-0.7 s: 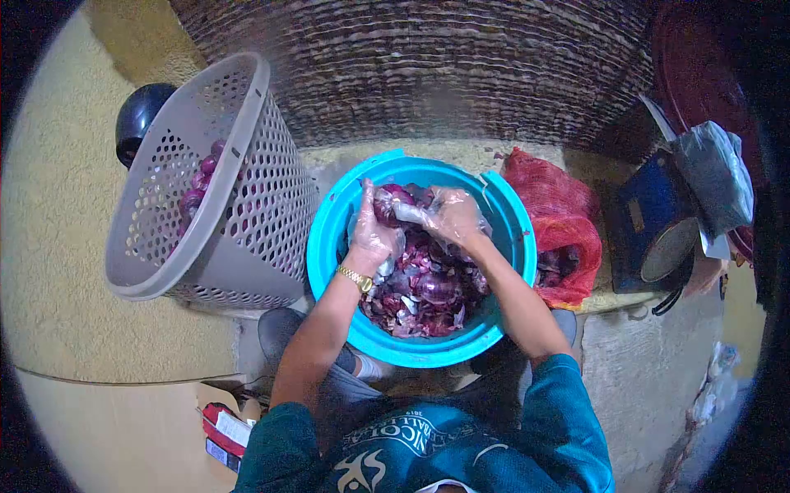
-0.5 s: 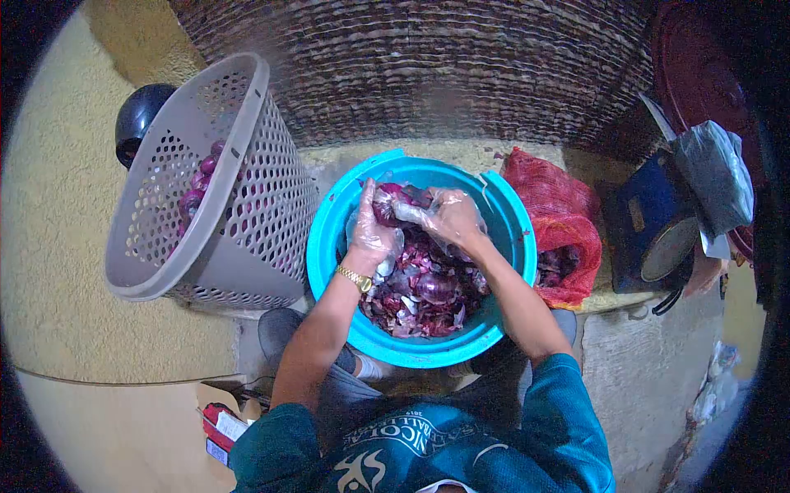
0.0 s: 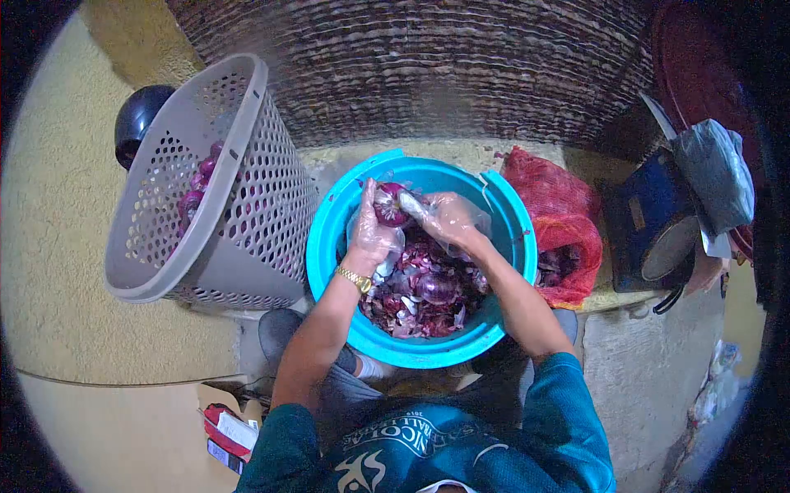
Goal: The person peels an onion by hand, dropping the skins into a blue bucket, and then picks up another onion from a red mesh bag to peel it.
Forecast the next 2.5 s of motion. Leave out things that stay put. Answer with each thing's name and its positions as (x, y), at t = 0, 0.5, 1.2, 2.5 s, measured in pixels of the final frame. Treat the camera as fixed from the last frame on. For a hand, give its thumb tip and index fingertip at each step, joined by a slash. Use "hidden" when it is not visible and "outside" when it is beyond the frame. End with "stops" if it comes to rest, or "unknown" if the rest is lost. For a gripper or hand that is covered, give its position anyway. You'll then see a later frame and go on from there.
small knife: hidden (417, 206) (423, 187) (423, 198)
right hand: (402, 203)/(408, 202) (399, 229)/(416, 226) (396, 205)/(406, 204) (405, 207)/(426, 207)

